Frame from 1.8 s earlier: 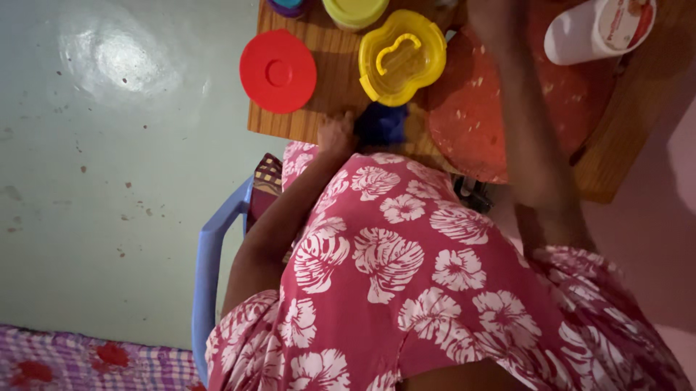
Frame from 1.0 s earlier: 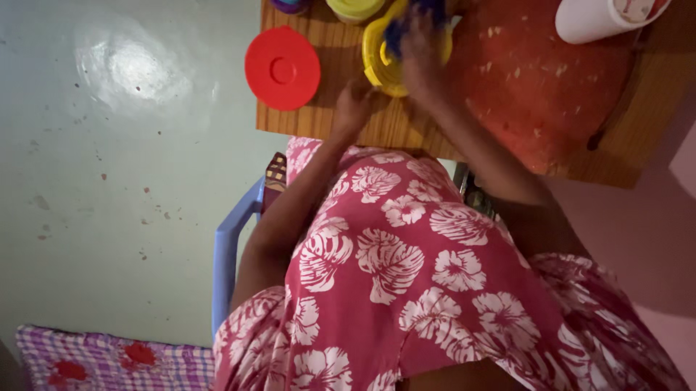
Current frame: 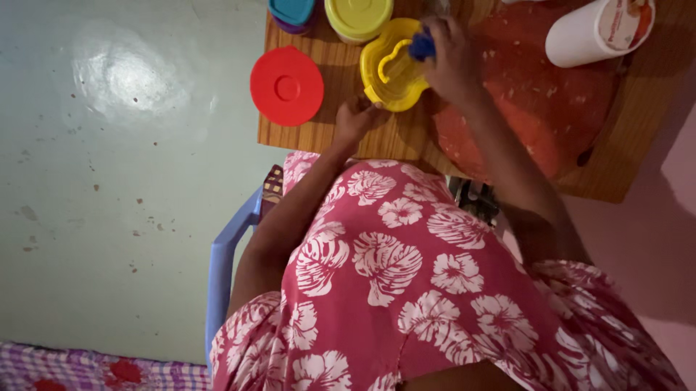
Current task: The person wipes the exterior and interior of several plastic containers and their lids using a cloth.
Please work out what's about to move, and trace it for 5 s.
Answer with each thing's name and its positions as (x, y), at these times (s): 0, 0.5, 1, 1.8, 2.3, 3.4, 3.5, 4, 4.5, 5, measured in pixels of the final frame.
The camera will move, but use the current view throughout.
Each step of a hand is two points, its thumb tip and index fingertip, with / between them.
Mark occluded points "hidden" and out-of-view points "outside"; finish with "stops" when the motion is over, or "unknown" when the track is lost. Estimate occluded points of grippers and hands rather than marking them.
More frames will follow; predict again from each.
dark blue cloth: (422, 46) (400, 35) (388, 73) (384, 77) (420, 43) (404, 47) (406, 71) (425, 77) (394, 78) (405, 65)
yellow-lidded container with handle: (399, 65) (392, 69) (400, 62) (397, 64) (399, 79) (385, 80) (392, 74) (394, 80) (393, 85) (396, 94)
left hand: (380, 102)/(380, 103) (375, 107)/(377, 101) (377, 105)/(376, 101) (371, 107)/(372, 99) (371, 107)/(365, 97) (396, 117)/(382, 63) (392, 116)/(375, 66) (363, 93)/(350, 83) (362, 92)/(357, 89) (364, 94)/(360, 85)
right hand: (423, 71)/(422, 52) (391, 87)/(393, 53) (404, 75)/(413, 35) (395, 98)/(377, 78) (426, 56)/(420, 51) (408, 77)/(402, 60) (393, 99)/(388, 84) (412, 94)/(405, 91) (407, 90)/(406, 79) (392, 79)/(384, 77)

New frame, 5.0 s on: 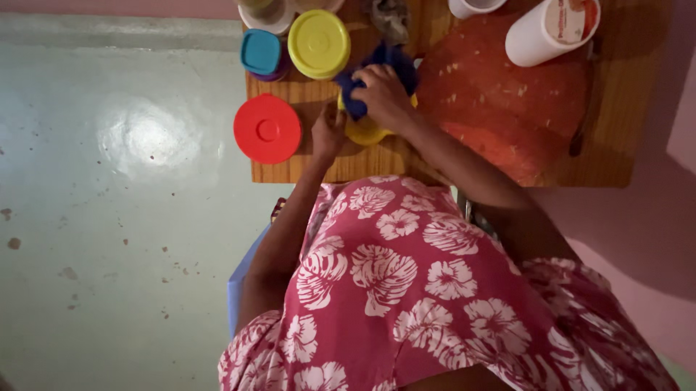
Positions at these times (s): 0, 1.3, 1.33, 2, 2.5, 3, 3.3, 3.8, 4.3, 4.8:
dark blue cloth: (377, 76) (381, 94) (381, 87) (449, 74) (467, 17) (445, 47) (379, 100) (339, 104) (357, 122) (363, 107)
translucent white open tub: (476, 5) (476, 5) (476, 5) (476, 5) outside outside (313, 56) (254, 118) stops
left hand: (342, 111)/(337, 102) (341, 124)/(344, 119) (341, 123)/(344, 119) (341, 121)/(342, 116) (338, 118)/(340, 113) (337, 119)/(340, 115) (338, 119)/(340, 113) (336, 114)/(343, 105) (342, 123)/(342, 114) (343, 129)/(344, 117)
right hand: (364, 93)/(356, 93) (390, 95)/(381, 89) (390, 91)/(381, 85) (451, 50)/(448, 51) outside outside (364, 59)/(361, 38) (324, 77)/(321, 54) (366, 138)/(354, 125) (354, 124)/(340, 104)

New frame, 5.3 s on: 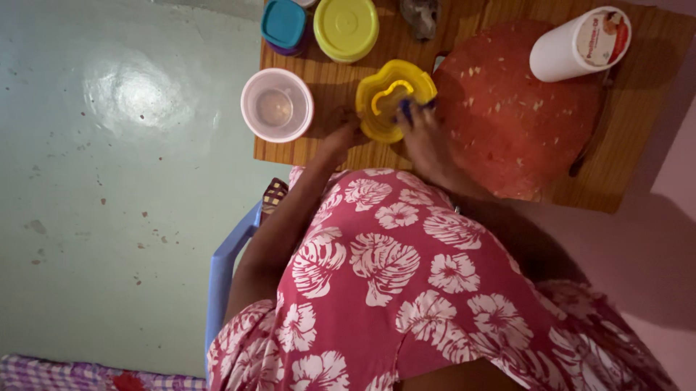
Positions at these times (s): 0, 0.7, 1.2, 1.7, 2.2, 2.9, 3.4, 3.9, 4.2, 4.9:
dark blue cloth: (411, 109) (386, 112) (395, 73) (403, 106) (403, 84) (397, 99) (378, 106) (384, 116) (396, 92) (375, 100)
yellow-lidded container with handle: (396, 101) (392, 94) (394, 99) (393, 89) (393, 87) (390, 96) (394, 90) (399, 91) (394, 97) (394, 87)
left hand: (361, 117)/(357, 109) (364, 122)/(364, 106) (350, 103)/(367, 103) (350, 100)/(365, 106) (379, 131)/(358, 87) (375, 132)/(352, 88) (376, 131)/(351, 88) (373, 128)/(356, 87) (378, 133)/(354, 89) (376, 126)/(352, 81)
right hand: (414, 124)/(401, 98) (383, 137)/(373, 117) (374, 107)/(360, 72) (423, 123)/(403, 121) (388, 109)/(386, 77) (407, 111)/(407, 83) (380, 120)/(376, 110) (401, 123)/(394, 113) (416, 94)/(412, 74) (384, 111)/(378, 89)

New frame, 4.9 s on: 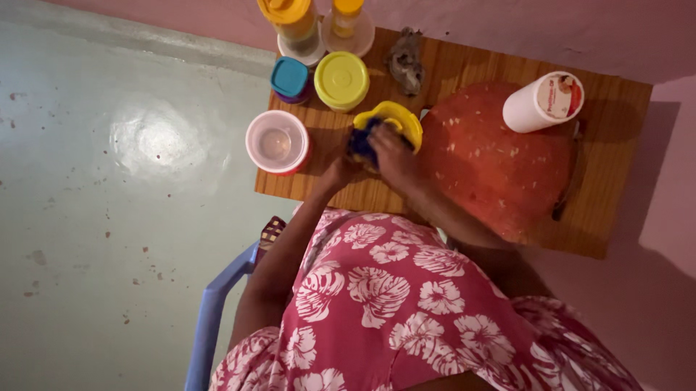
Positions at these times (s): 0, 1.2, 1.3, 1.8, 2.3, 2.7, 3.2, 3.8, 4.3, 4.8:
dark blue cloth: (370, 142) (367, 153) (369, 170) (374, 128) (361, 158) (377, 119) (380, 110) (378, 132) (401, 129) (380, 135)
yellow-lidded container with handle: (387, 133) (383, 131) (379, 136) (361, 134) (357, 129) (366, 122) (369, 125) (372, 126) stops
left hand: (370, 166)/(350, 125) (357, 167)/(339, 135) (356, 171)/(335, 137) (351, 171)/(343, 137) (334, 173)/(336, 142) (350, 153)/(350, 129) (346, 158)/(351, 134) (351, 162)/(350, 136) (348, 160)/(349, 144) (357, 167)/(358, 139)
right hand: (378, 153)/(373, 134) (380, 167)/(362, 148) (384, 164)/(366, 148) (346, 149)/(354, 126) (372, 167)/(360, 150) (360, 144)/(361, 121) (383, 128)/(382, 116) (382, 132)/(395, 108) (367, 144)/(380, 121) (393, 125)/(407, 106)

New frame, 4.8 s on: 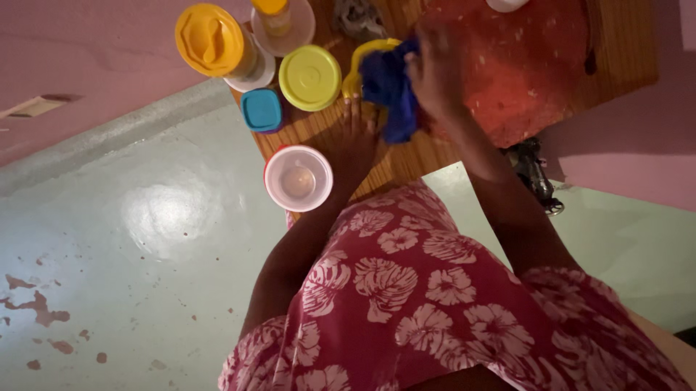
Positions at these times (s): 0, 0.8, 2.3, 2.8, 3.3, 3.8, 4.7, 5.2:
dark blue cloth: (391, 87) (402, 64) (379, 86) (359, 59) (357, 23) (360, 99) (368, 125) (351, 127)
yellow-lidded container with handle: (380, 77) (381, 79) (383, 67) (376, 50) (381, 47) (372, 111) (370, 126) (360, 136)
left hand: (385, 133)/(372, 104) (382, 130)/(360, 99) (365, 123)/(363, 100) (367, 114)/(361, 86) (362, 105)/(363, 78) (356, 157)/(350, 135) (359, 174)/(327, 156) (297, 262)/(290, 258)
right hand: (401, 69)/(406, 40) (402, 75)/(396, 53) (388, 110)/(378, 95) (372, 83)/(357, 63) (365, 56)/(349, 29) (372, 119)/(359, 90) (370, 138)/(370, 108) (373, 132)/(352, 117)

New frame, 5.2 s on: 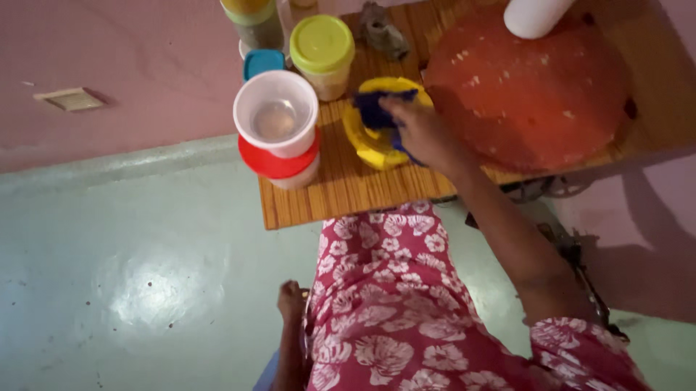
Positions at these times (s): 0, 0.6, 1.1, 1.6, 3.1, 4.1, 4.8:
dark blue cloth: (381, 111) (366, 227) (410, 146) (395, 108) (389, 118) (391, 157) (430, 119)
yellow-lidded container with handle: (388, 122) (404, 218) (404, 193) (398, 125) (403, 127) (397, 124) (400, 122)
left hand: (297, 283)/(291, 279) (315, 267)/(313, 263) (321, 250)/(319, 246) (333, 238)/(333, 230) (405, 174)/(383, 138) (399, 168)/(385, 136) (403, 164)/(387, 130)
right hand: (401, 120)/(383, 101) (405, 236)/(360, 223) (424, 187)/(402, 153) (400, 154)/(384, 132) (396, 138)/(388, 115) (406, 164)/(395, 139) (418, 133)/(406, 117)

